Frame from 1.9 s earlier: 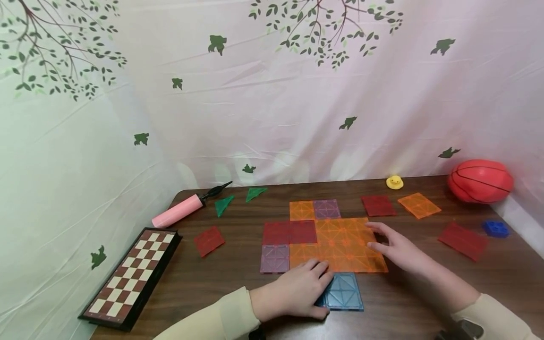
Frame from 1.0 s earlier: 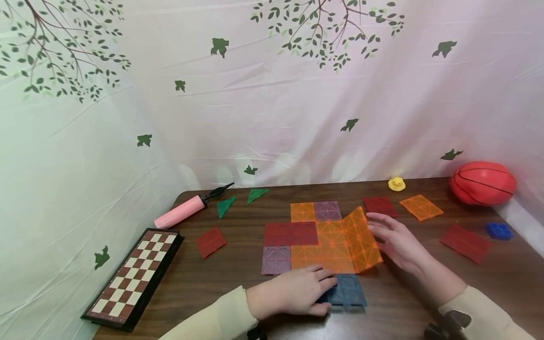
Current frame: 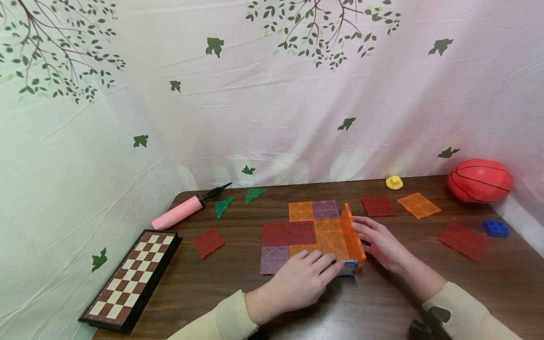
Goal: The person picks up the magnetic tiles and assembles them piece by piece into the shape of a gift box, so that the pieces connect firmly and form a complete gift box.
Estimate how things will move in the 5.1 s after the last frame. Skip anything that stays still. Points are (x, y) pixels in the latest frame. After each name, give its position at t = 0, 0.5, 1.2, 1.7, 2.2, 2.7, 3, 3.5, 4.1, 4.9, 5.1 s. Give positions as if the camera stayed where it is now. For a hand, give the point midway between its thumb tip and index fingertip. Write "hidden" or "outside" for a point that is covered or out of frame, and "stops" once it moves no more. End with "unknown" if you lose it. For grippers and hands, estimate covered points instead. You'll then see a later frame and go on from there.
left hand: (342, 275) (342, 274) (275, 227) (266, 233) (261, 233) (274, 233) (282, 232) (290, 234) (289, 248) (279, 238) (277, 232)

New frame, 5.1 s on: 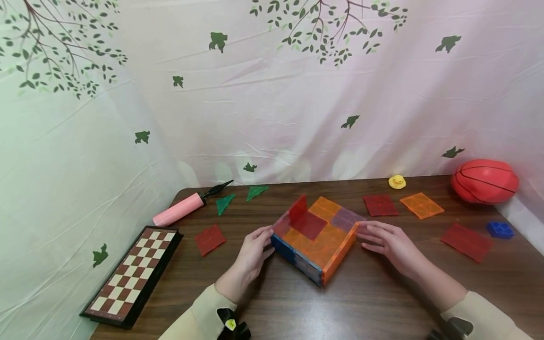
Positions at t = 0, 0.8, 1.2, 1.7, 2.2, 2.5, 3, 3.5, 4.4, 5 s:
left hand: (278, 231) (284, 211) (280, 224) (281, 228) (283, 228) (285, 228) stops
right hand: (368, 226) (367, 260) (380, 232) (378, 233) (375, 229) (372, 225) (359, 224) (359, 220) (377, 204) (374, 207)

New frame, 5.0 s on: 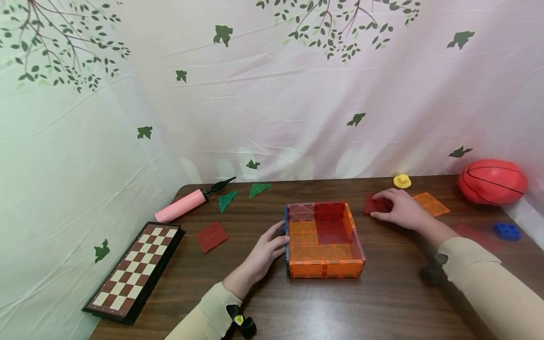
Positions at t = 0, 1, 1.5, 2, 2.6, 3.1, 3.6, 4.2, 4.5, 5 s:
red square magnetic tile: (379, 205) (313, 204) (297, 211) (299, 215) stops
orange square magnetic tile: (430, 204) (430, 204) (430, 204) (430, 204) (430, 204) (430, 204) (430, 204) (422, 200) stops
right hand: (379, 207) (310, 206) (295, 214) (296, 218) (311, 196) (351, 188) (399, 189) (430, 199) (430, 202) (425, 199)

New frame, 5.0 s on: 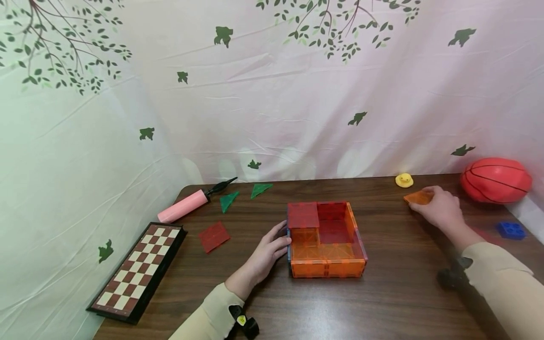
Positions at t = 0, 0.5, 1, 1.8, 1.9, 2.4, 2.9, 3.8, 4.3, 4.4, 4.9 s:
orange square magnetic tile: (420, 198) (392, 194) (352, 205) (333, 213) stops
red square magnetic tile: (485, 236) (485, 236) (485, 236) (485, 236) (485, 236) (485, 236) (485, 236) (485, 236) (469, 235) (467, 236) (461, 234)
left hand: (293, 231) (293, 231) (292, 231) (293, 231) (293, 231) (293, 231) (291, 220) (299, 208) stops
right hand: (428, 198) (393, 193) (352, 208) (332, 216) (332, 216) (331, 217) (335, 213) (460, 218) (474, 237) (475, 240) (470, 234)

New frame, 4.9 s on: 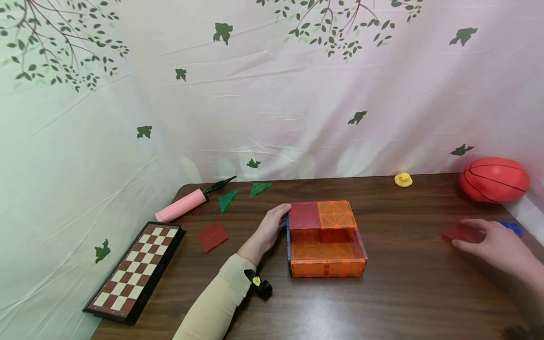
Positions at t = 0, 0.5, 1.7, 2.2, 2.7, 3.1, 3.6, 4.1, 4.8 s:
red square magnetic tile: (462, 234) (426, 217) (302, 241) (302, 243) (302, 243) (309, 242) stops
red square magnetic tile: (213, 236) (213, 236) (213, 236) (213, 236) (213, 236) (213, 236) (213, 236) (222, 234) (224, 230)
left hand: (298, 207) (298, 207) (297, 207) (297, 207) (297, 207) (292, 204) (260, 213) (227, 232) (227, 231)
right hand: (469, 234) (423, 217) (301, 246) (300, 249) (301, 249) (316, 226) (350, 202) (353, 205) (349, 205)

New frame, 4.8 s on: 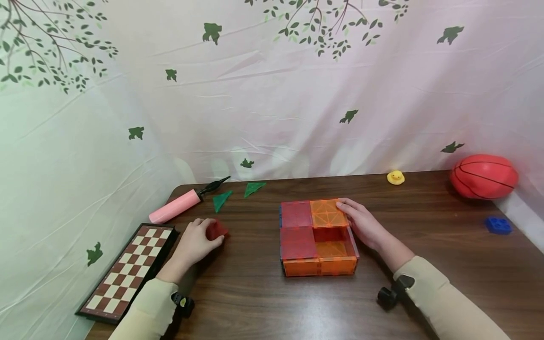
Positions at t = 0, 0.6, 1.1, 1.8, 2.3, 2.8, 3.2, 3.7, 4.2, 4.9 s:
red square magnetic tile: (297, 213) (297, 213) (297, 213) (297, 213) (297, 213) (297, 213) (297, 213) (297, 213) (304, 207) (317, 204)
orange square magnetic tile: (328, 212) (328, 212) (328, 212) (328, 212) (328, 212) (328, 212) (328, 212) (329, 212) (335, 214) (340, 228)
red square magnetic tile: (298, 243) (298, 243) (298, 243) (298, 243) (298, 243) (298, 243) (298, 243) (297, 243) (292, 233) (290, 221)
red square magnetic tile: (217, 230) (272, 222) (331, 234) (340, 242) (337, 240) (335, 241) (335, 241) (335, 240) (330, 243) (315, 247)
left hand: (220, 231) (287, 222) (343, 237) (352, 246) (335, 235) (285, 221) (290, 243) (291, 245) (288, 238) (277, 225)
right hand: (341, 204) (341, 203) (341, 203) (341, 203) (341, 202) (341, 202) (340, 202) (343, 202) (353, 206) (365, 224)

